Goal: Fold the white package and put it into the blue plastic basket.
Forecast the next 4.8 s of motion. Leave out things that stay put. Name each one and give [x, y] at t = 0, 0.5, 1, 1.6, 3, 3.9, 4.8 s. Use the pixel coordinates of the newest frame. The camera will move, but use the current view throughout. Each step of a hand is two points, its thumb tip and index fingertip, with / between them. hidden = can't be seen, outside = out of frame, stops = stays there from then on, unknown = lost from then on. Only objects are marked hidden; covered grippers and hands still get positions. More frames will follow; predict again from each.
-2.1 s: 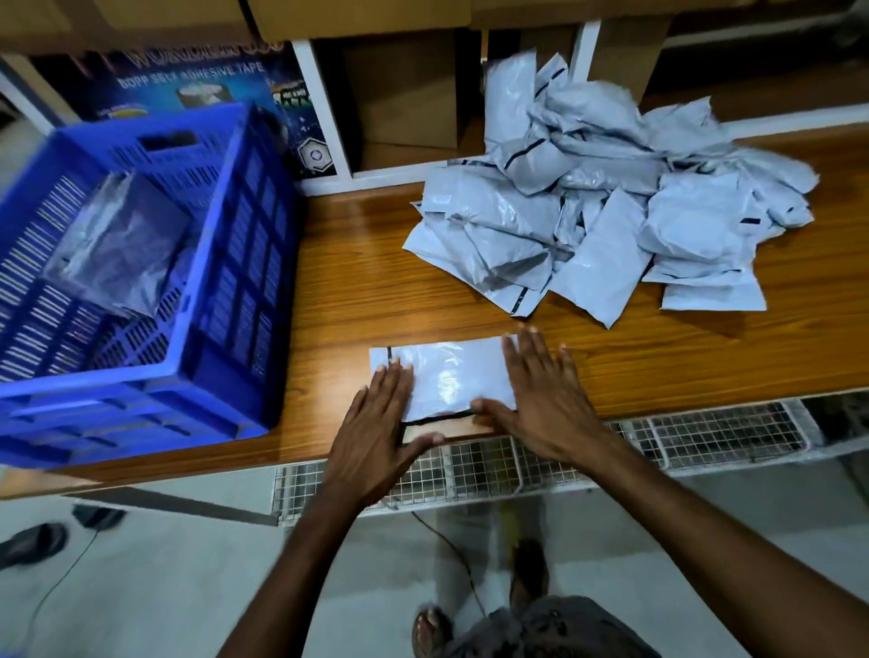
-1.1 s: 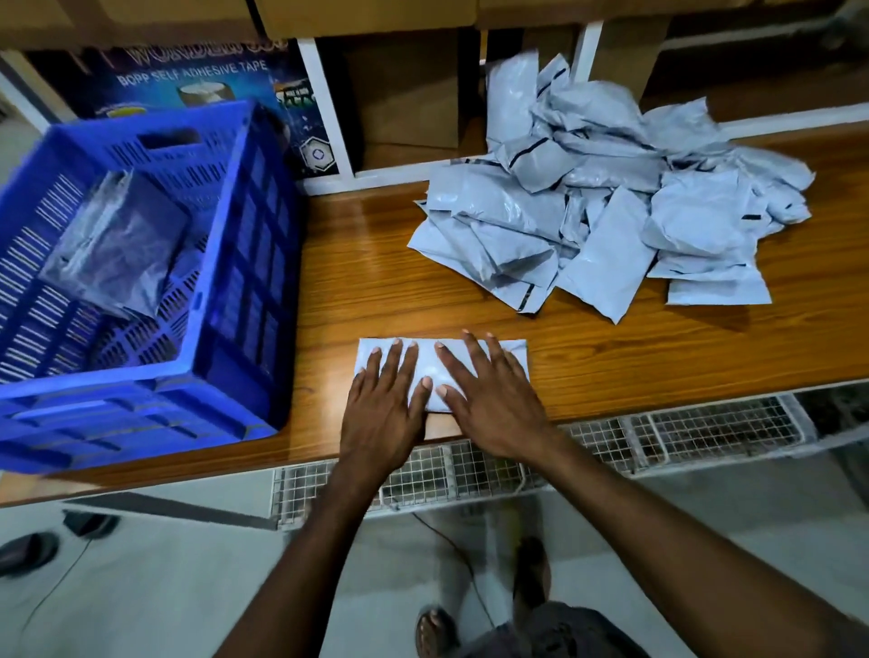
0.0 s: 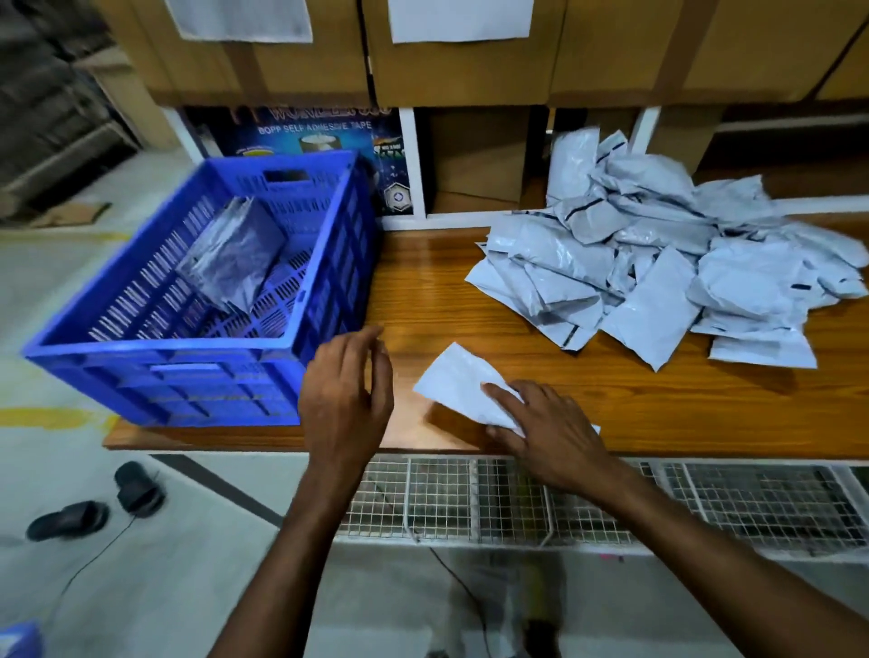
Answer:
white plastic mailer package: [492, 395] [297, 221] [238, 241] [229, 249] [240, 253] stops
white plastic mailer package: [549, 247] [549, 247] [549, 247] [549, 247] [549, 247] [532, 260] [502, 406]
left hand: [370, 346]/[370, 327] [212, 307]/[217, 341] [146, 289]/[109, 256] [151, 284]/[119, 252] [300, 244]/[298, 239] [503, 337]/[482, 312] [393, 365]/[399, 353]
right hand: [490, 424]/[486, 381] [319, 271]/[320, 215] [221, 221]/[253, 213] [238, 223]/[245, 241] [374, 262]/[365, 247] [531, 250]/[539, 224] [439, 412]/[445, 396]

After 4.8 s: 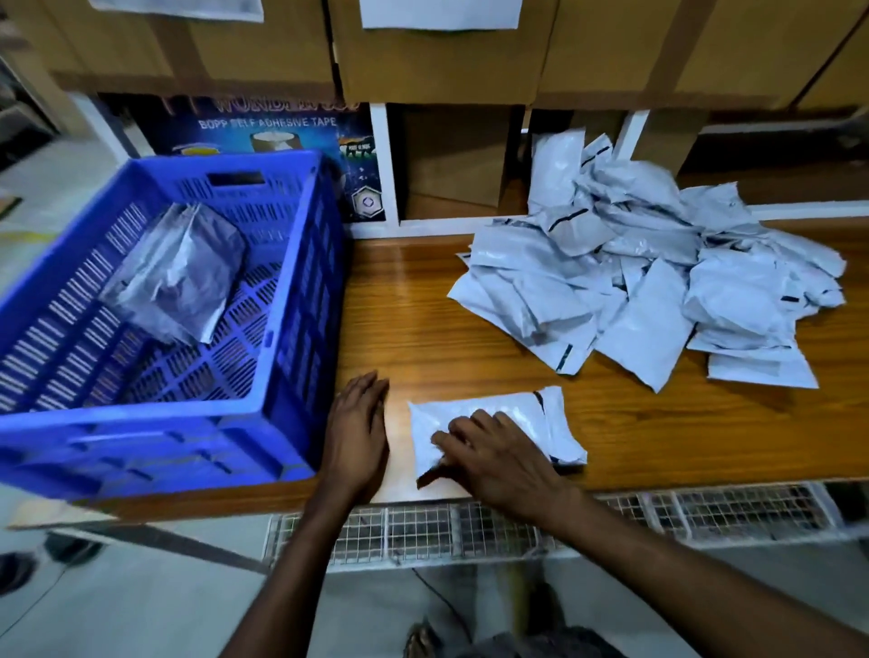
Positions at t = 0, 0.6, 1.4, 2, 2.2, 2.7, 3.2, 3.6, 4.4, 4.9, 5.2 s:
white plastic mailer package: [496, 434] [492, 439] [472, 449] [468, 424] [460, 437] [457, 449] [461, 439] [467, 460] [470, 435] [463, 430] [476, 423]
left hand: [379, 404]/[385, 387] [452, 432]/[445, 397] [479, 486]/[451, 420] [418, 392]/[411, 385] [441, 413]/[432, 382] [443, 426]/[432, 389] [423, 446]/[407, 404] [399, 506]/[423, 450] [454, 440]/[443, 400] [431, 440]/[411, 397] [451, 435]/[445, 397]
right hand: [437, 462]/[442, 441] [489, 428]/[495, 386] [529, 500]/[517, 409] [510, 402]/[512, 371] [477, 416]/[475, 384] [470, 431]/[475, 383] [506, 430]/[520, 379] [537, 496]/[498, 448] [480, 439]/[488, 393] [498, 438]/[529, 384] [476, 438]/[493, 389]

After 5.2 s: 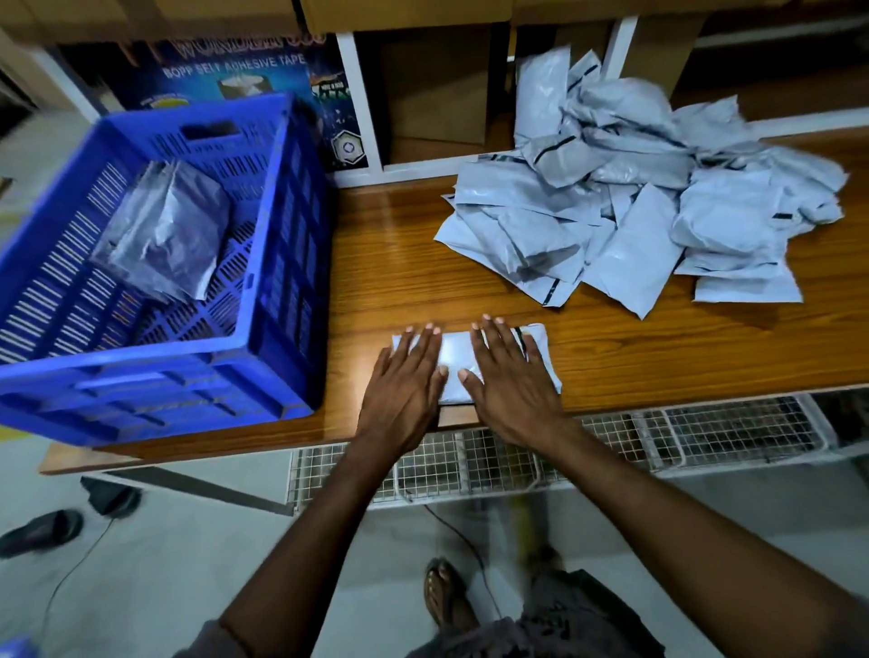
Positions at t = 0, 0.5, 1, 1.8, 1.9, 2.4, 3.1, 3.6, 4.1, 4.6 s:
white plastic mailer package: [472, 365] [477, 364] [474, 372] [385, 349] [303, 306] [38, 162] [175, 215] [180, 221] [194, 221] [194, 221]
left hand: [439, 368]/[433, 334] [476, 384]/[459, 336] [426, 407]/[386, 359] [192, 359]/[181, 339] [133, 337]/[126, 324] [31, 292]/outside [49, 283]/[8, 245] [66, 292]/[21, 260] [62, 287]/[15, 244] [197, 241]/[167, 212]
right hand: [463, 369]/[478, 323] [485, 384]/[484, 326] [490, 399]/[496, 323] [435, 382]/[399, 314] [378, 348]/[334, 274] [72, 186]/[87, 160] [169, 186]/[199, 190] [187, 217]/[198, 180] [187, 169]/[160, 146] [347, 225]/[334, 209]

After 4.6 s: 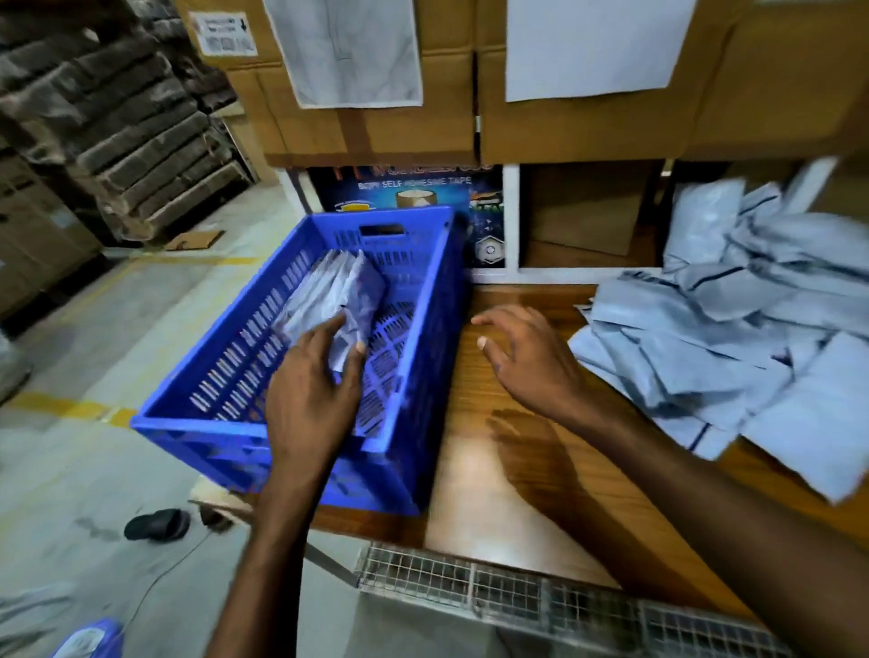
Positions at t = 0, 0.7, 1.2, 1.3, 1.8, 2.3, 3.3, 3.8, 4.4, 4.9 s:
white plastic mailer package: [815, 240] [815, 240] [823, 248] [838, 242] [726, 380] [580, 488] [568, 478] [580, 496] [613, 519] [580, 513]
left hand: [359, 345]/[342, 317] [669, 442]/[624, 406] [662, 436]/[617, 397] [661, 437]/[618, 398] [599, 460]/[584, 421] [517, 459]/[517, 430] [560, 504]/[535, 458] [579, 583]/[545, 501] [518, 481]/[510, 456] [557, 519]/[534, 480]
right hand: [485, 341]/[476, 324] [744, 330]/[735, 307] [792, 239]/[813, 220] [815, 227]/[829, 210] [701, 388]/[702, 361] [585, 467]/[581, 428] [583, 490]/[577, 437] [629, 569]/[612, 477] [686, 472]/[670, 451] [587, 526]/[583, 477]

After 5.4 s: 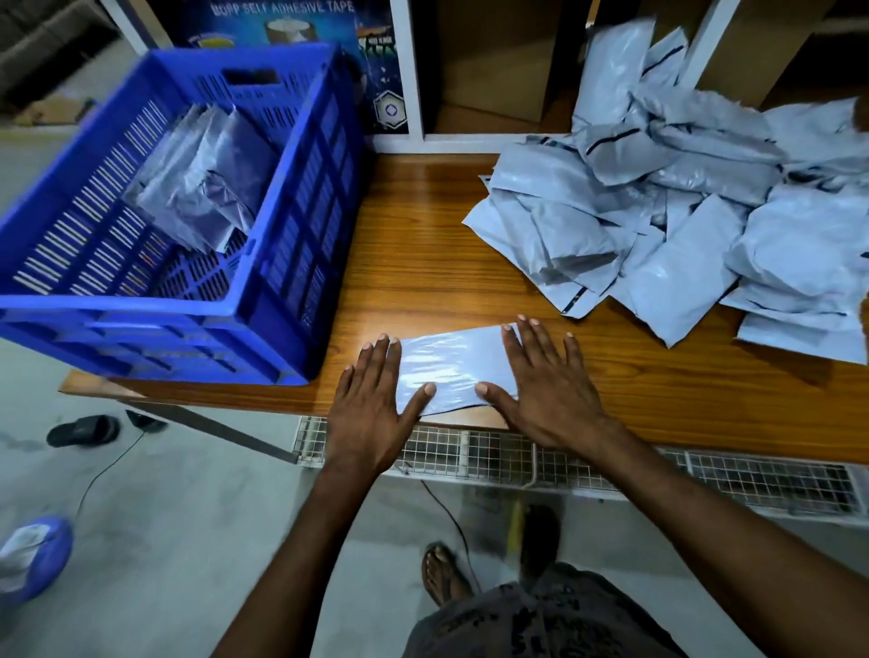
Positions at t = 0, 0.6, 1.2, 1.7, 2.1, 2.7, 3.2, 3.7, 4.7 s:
white plastic mailer package: [455, 369] [480, 384] [329, 234] [177, 140] [266, 145] [259, 184] [228, 178] [232, 170] [232, 170]
white plastic mailer package: [804, 244] [804, 244] hidden hidden hidden hidden hidden hidden [853, 226]
left hand: [424, 385]/[392, 340] [356, 364]/[352, 339] [111, 233]/[46, 191] [93, 205]/[48, 141] [86, 204]/[84, 167] [86, 204]/[90, 174] [93, 197]/[72, 148] [232, 170]/[222, 143] [540, 322]/[525, 300]
right hand: [483, 380]/[509, 323] [464, 434]/[444, 373] [367, 266]/[325, 210] [131, 118]/[147, 113] [214, 119]/[264, 121] [214, 165]/[242, 135] [178, 113]/[170, 102] [354, 209]/[339, 188] [751, 223]/[820, 200]

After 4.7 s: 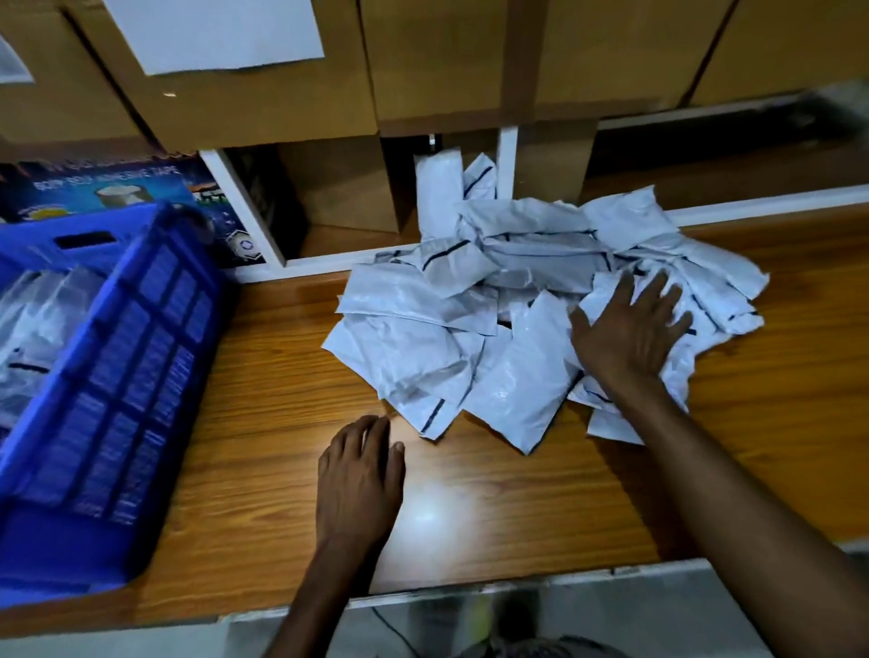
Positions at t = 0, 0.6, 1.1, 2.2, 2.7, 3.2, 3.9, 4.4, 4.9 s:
white plastic mailer package: [635, 326] [389, 406] [312, 505] [309, 500] [318, 535] [296, 538] [318, 514] [291, 530] [318, 576]
left hand: [395, 449]/[383, 425] [248, 480]/[249, 452] [233, 499]/[237, 463] [295, 511]/[284, 457] [295, 619]/[289, 524] [212, 527]/[180, 483] [277, 539]/[273, 485] [220, 536]/[218, 492] [58, 632]/[49, 600]
right hand: [575, 316]/[627, 287] [404, 411]/[366, 373] [329, 479]/[329, 437] [328, 498]/[330, 441] [357, 613]/[332, 526] [347, 487]/[334, 466] [333, 523]/[351, 462] [309, 549]/[328, 461] [356, 609]/[303, 561]

